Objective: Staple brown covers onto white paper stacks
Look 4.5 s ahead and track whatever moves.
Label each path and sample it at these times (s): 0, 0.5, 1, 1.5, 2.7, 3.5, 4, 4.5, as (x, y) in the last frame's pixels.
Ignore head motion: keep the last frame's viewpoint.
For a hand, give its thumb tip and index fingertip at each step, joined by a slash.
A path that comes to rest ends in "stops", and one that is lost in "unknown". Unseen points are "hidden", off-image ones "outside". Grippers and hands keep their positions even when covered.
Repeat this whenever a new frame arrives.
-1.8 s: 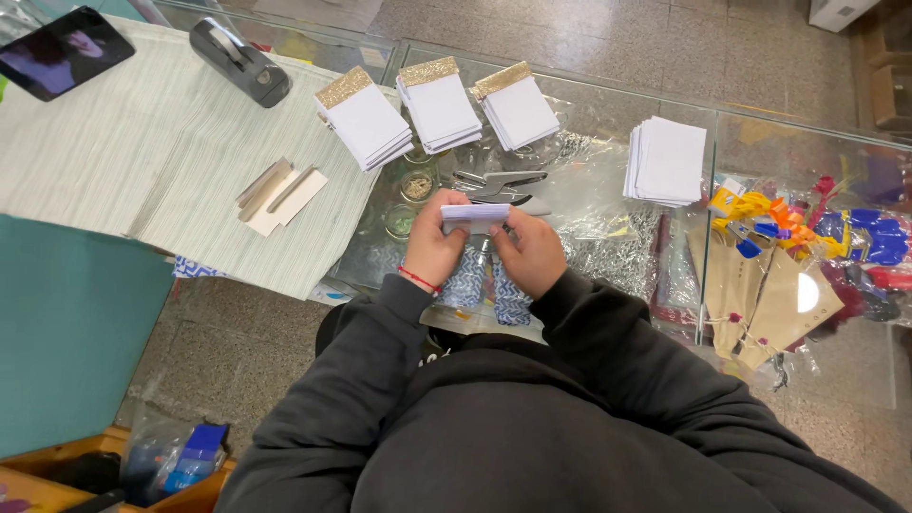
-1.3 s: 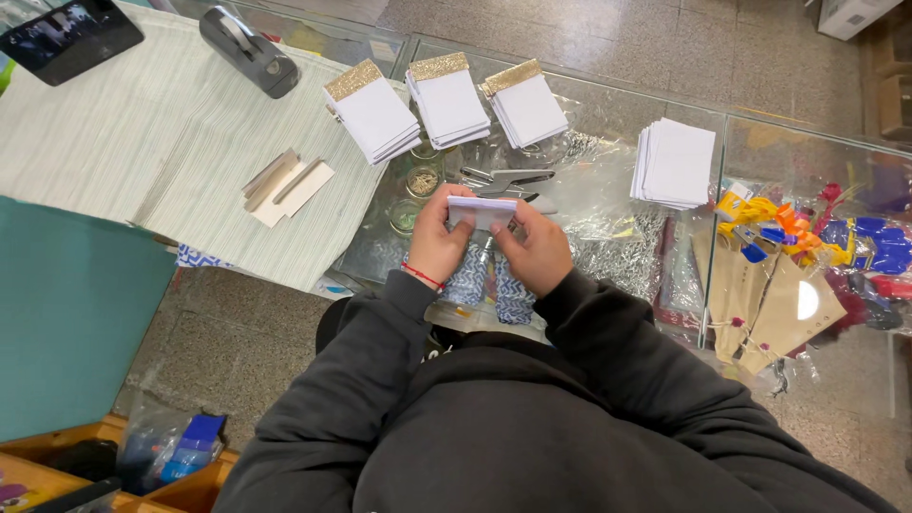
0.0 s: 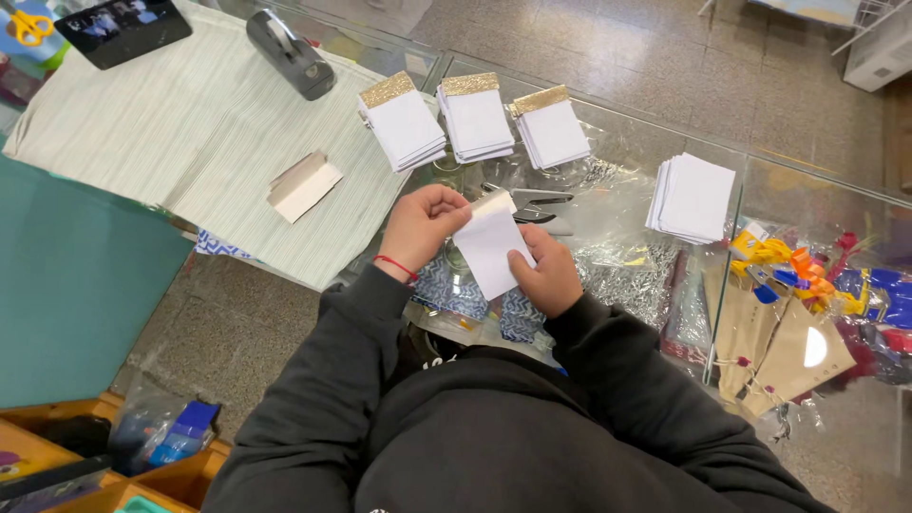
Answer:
white paper stack: (494, 252) (495, 258) (494, 261) (493, 262) (521, 243) (521, 226) (520, 221) (511, 200)
brown glitter cover: (490, 205) (483, 221) (483, 222) (481, 223) (489, 234) (478, 227) (479, 228) (494, 234)
left hand: (467, 213)/(467, 205) (471, 231)/(474, 203) (481, 231)/(483, 217) (480, 232)/(482, 221) (489, 227)/(492, 226) (484, 221)/(485, 215) (498, 217)/(487, 218) (482, 236)/(480, 228)
right hand: (509, 251)/(504, 234) (507, 253)/(501, 234) (506, 256)/(501, 238) (505, 257)/(498, 238) (486, 281)/(513, 211) (499, 248)/(512, 215) (513, 235)/(509, 265) (507, 242)/(510, 245)

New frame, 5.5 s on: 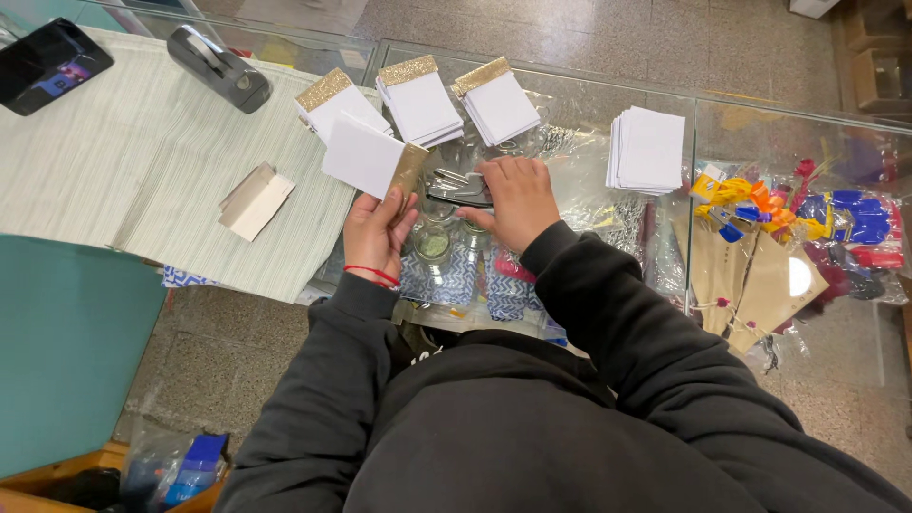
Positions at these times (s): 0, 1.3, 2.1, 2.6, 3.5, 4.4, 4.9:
white paper stack: (363, 157) (385, 168) (382, 174) (380, 179) (369, 166) (431, 193) (464, 223)
brown glitter cover: (409, 171) (436, 184) (436, 185) (435, 189) (407, 192) (431, 238) (443, 261)
metal plier stapler: (463, 191) (456, 214) (454, 213) (448, 216) (458, 217) (471, 220) (495, 200)
left hand: (398, 190)/(396, 187) (418, 202)/(412, 196) (419, 208)/(412, 201) (420, 211)/(413, 202) (399, 204)/(390, 199) (432, 225)/(425, 217) (449, 253)/(451, 231)
right hand: (457, 214)/(479, 171) (449, 224)/(458, 204) (450, 228)/(466, 209) (451, 229)/(466, 213) (457, 245)/(474, 196) (454, 260)/(465, 190) (493, 206)/(467, 176)

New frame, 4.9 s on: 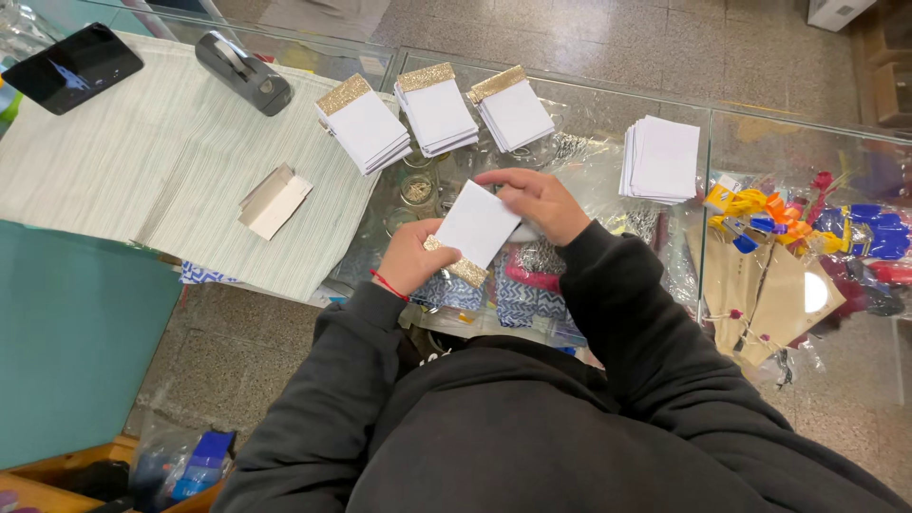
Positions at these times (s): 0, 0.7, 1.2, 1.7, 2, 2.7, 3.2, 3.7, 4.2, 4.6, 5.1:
white paper stack: (477, 225) (523, 106) (508, 116) stops
brown glitter cover: (456, 262) (507, 77) (499, 82) stops
white paper stack: (664, 158) (664, 158) (664, 158) (664, 158) (664, 158) (664, 158) (665, 150) (665, 151) (621, 149) (465, 217) (479, 225)
left hand: (462, 255)/(464, 233) (436, 220)/(445, 215) (437, 223)/(442, 215) (473, 258)/(482, 243) (478, 262)/(492, 235) (474, 246)/(481, 236) (475, 244)/(481, 229) (475, 245)/(481, 230) (494, 250)/(504, 246) (461, 214)/(462, 214) (475, 228)/(480, 218)
right hand: (507, 209)/(482, 180) (533, 117)/(535, 98) (515, 130)/(521, 109) (531, 147)/(525, 131) (597, 174)/(597, 148) (656, 194)/(657, 172) (662, 179)/(657, 173) (672, 168)/(666, 172) (664, 172)/(654, 159) (486, 256)/(472, 251) (490, 247)/(504, 189)

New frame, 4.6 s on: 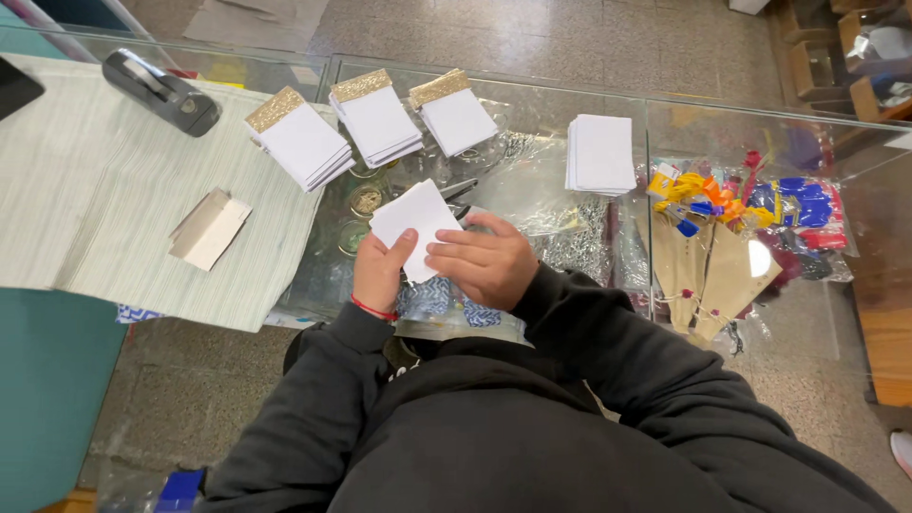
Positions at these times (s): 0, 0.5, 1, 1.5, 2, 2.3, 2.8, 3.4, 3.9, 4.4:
white paper stack: (416, 228) (431, 235) (427, 237) (425, 238) (423, 237) (420, 234) (424, 238) (429, 236) (424, 242) (418, 252)
brown glitter cover: (214, 231) (214, 231) (214, 231) (214, 231) (214, 231) (214, 231) (214, 231) (214, 231) (218, 221) (274, 211)
left hand: (413, 225)/(414, 225) (427, 239)/(431, 228) (442, 249)/(439, 227) (437, 247)/(435, 235) (433, 248)/(431, 234) (433, 251)/(428, 236) (432, 251)/(426, 236) (338, 245)/(355, 221) (193, 246)/(187, 239) (241, 216)/(235, 216)
right hand: (440, 269)/(425, 265) (444, 258)/(452, 198) (445, 252)/(440, 205) (448, 252)/(446, 197) (446, 251)/(440, 206) (446, 254)/(423, 221) (436, 241)/(442, 242) (441, 238)/(441, 243) (438, 242)/(439, 247) (436, 247)/(431, 252)

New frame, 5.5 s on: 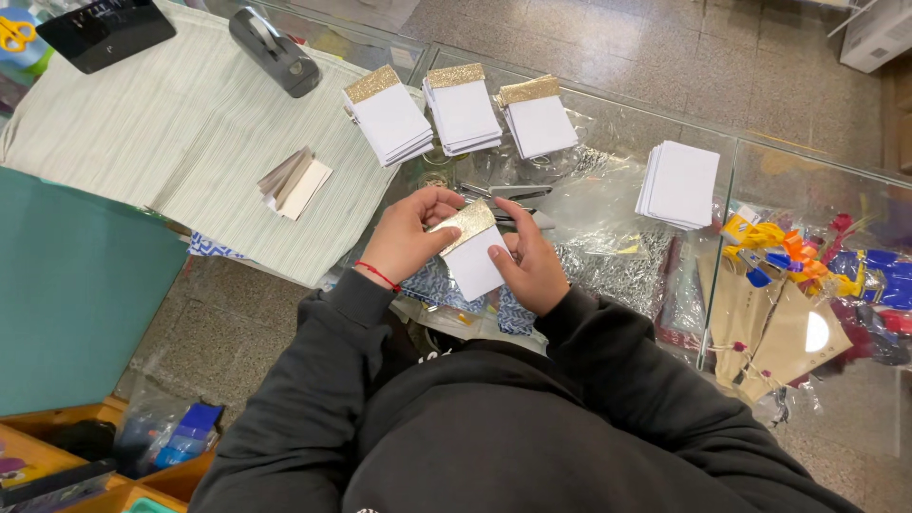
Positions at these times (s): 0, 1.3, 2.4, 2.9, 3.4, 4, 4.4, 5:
metal plier stapler: (510, 201) (510, 201) (487, 205) (481, 205) (494, 206) (516, 209) (515, 209) (505, 207)
white paper stack: (476, 261) (488, 211) (405, 149) (405, 146) (438, 149) (467, 147) (464, 148) (441, 134)
brown glitter cover: (465, 225) (444, 216) (435, 185) (441, 180) (480, 180) (506, 181) (506, 180) (477, 171)
left hand: (457, 233)/(460, 205) (452, 212)/(445, 197) (421, 187)/(417, 180) (430, 187)/(421, 177) (465, 193)/(452, 180) (490, 195)/(475, 181) (490, 197)/(476, 185) (463, 182)/(452, 168)
right hand: (496, 248)/(499, 198) (503, 240)/(523, 191) (482, 232)/(507, 174) (472, 225)/(497, 198) (481, 232)/(499, 203) (495, 220)/(519, 223) (497, 219)/(524, 229) (490, 225)/(502, 194)

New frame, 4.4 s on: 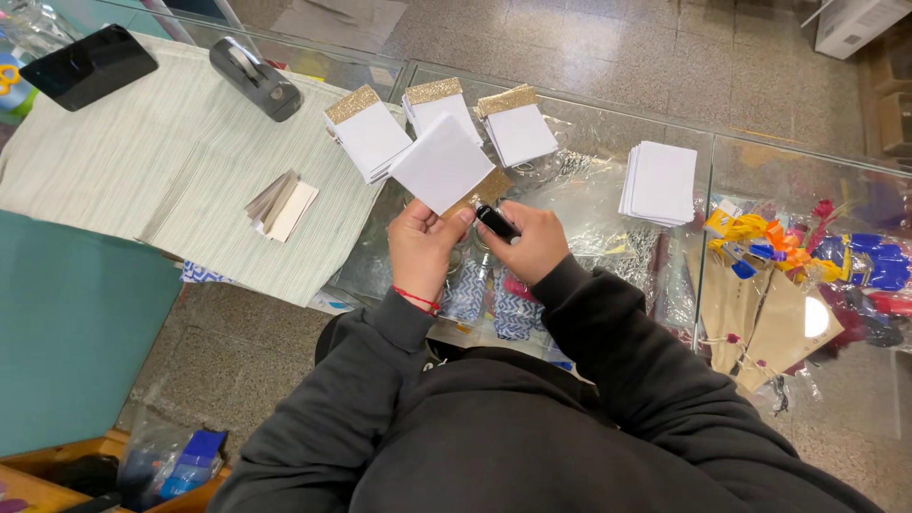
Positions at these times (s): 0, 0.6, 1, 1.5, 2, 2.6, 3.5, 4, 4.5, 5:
metal plier stapler: (494, 221) (486, 218) (464, 230) (462, 239) (471, 237) (471, 237) (490, 228) (489, 219) stops
white paper stack: (442, 164) (417, 151) (388, 152) (444, 179) (465, 213) (527, 135) stops
brown glitter cover: (484, 192) (455, 186) (418, 192) (432, 219) (476, 160) (523, 98) (510, 101) stops
left hand: (471, 210)/(457, 198) (443, 197)/(432, 183) (419, 199)/(401, 184) (430, 223)/(420, 207) (423, 223)/(433, 216) (419, 223)/(404, 186) (460, 254)/(463, 228) (462, 244)/(461, 221) stops
right hand: (480, 230)/(508, 238) (474, 237)/(484, 205) (460, 258)/(482, 214) (456, 265)/(479, 219) (475, 225)/(483, 195) (550, 135)/(552, 128) (577, 181)/(583, 158) (652, 215)/(653, 197) stops

